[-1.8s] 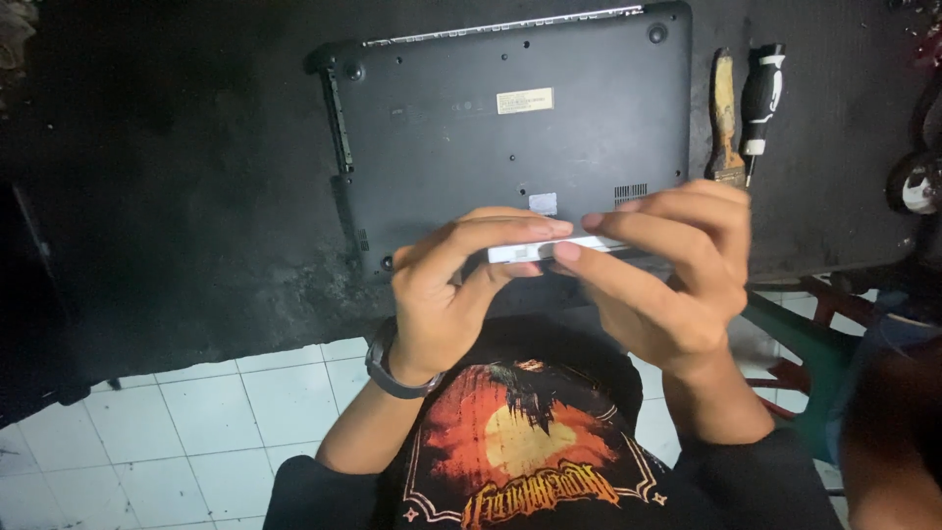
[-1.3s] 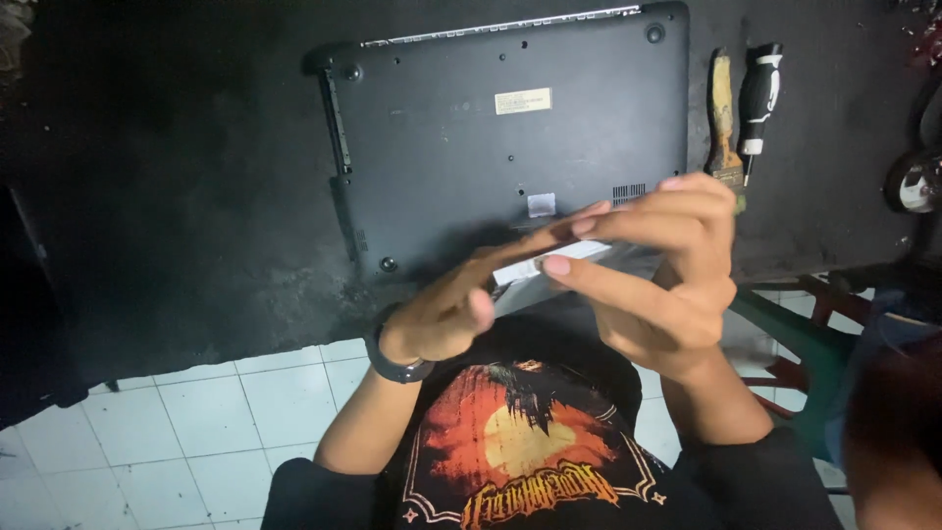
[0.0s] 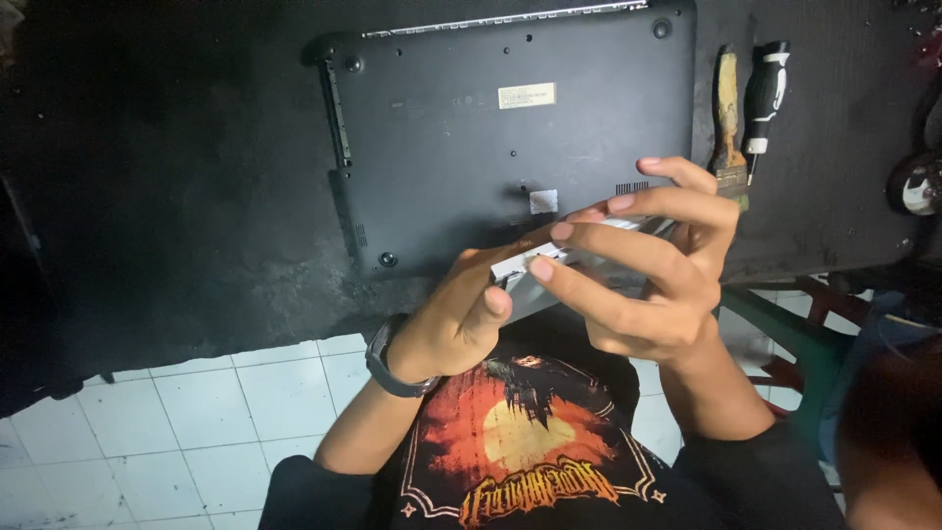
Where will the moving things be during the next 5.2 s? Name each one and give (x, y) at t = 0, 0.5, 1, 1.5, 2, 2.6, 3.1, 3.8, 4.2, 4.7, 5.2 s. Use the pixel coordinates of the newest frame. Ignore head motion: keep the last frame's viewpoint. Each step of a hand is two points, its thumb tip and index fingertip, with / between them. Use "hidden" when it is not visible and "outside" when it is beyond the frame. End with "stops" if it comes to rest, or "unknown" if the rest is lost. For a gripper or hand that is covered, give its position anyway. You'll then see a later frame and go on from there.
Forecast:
silver laptop optical drive: (589, 258) (582, 263) (598, 282) (603, 290) (603, 298) (613, 285) (590, 222) (597, 247) (597, 252) (570, 259) (565, 260)
left hand: (495, 301)/(582, 232) (545, 287)/(535, 249) (545, 302)/(555, 269) (533, 295)/(572, 266) (545, 309)/(573, 281) (550, 297)/(579, 262) (532, 249)/(562, 191) (568, 294)/(581, 223) (573, 285)/(559, 247) (501, 248)/(525, 228) (515, 279)/(508, 234)
right hand: (569, 258)/(537, 268) (570, 251)/(550, 252) (622, 289)/(663, 248) (623, 294)/(681, 264) (627, 301)/(685, 274) (638, 280)/(701, 258) (558, 218)/(573, 208) (576, 243)/(571, 255) (566, 257)/(633, 221) (590, 254)/(608, 239) (596, 261)/(613, 238)

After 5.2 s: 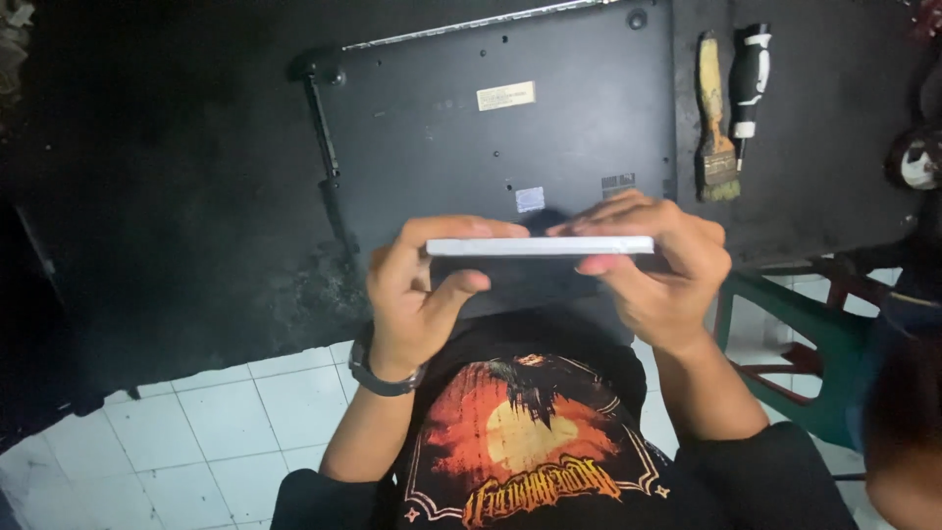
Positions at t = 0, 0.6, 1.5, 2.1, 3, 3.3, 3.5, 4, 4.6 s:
silver laptop optical drive: (539, 259) (490, 257) (520, 234) (511, 258) (545, 247) (561, 248) (565, 243) (529, 231) (498, 204)
left hand: (486, 281)/(480, 236) (439, 256)/(444, 243) (505, 261)/(492, 212) (474, 270)/(469, 247) (533, 256)/(529, 228) (545, 262)/(549, 240) (561, 269)/(546, 234) (528, 244)/(498, 238) (475, 220)/(470, 201)
right hand: (572, 257)/(588, 234) (577, 269)/(540, 239) (547, 241)/(553, 223) (557, 263)/(565, 248) (605, 252)/(585, 218) (615, 248)/(606, 220) (624, 238)/(612, 214) (558, 239)/(573, 212) (511, 213)/(563, 146)

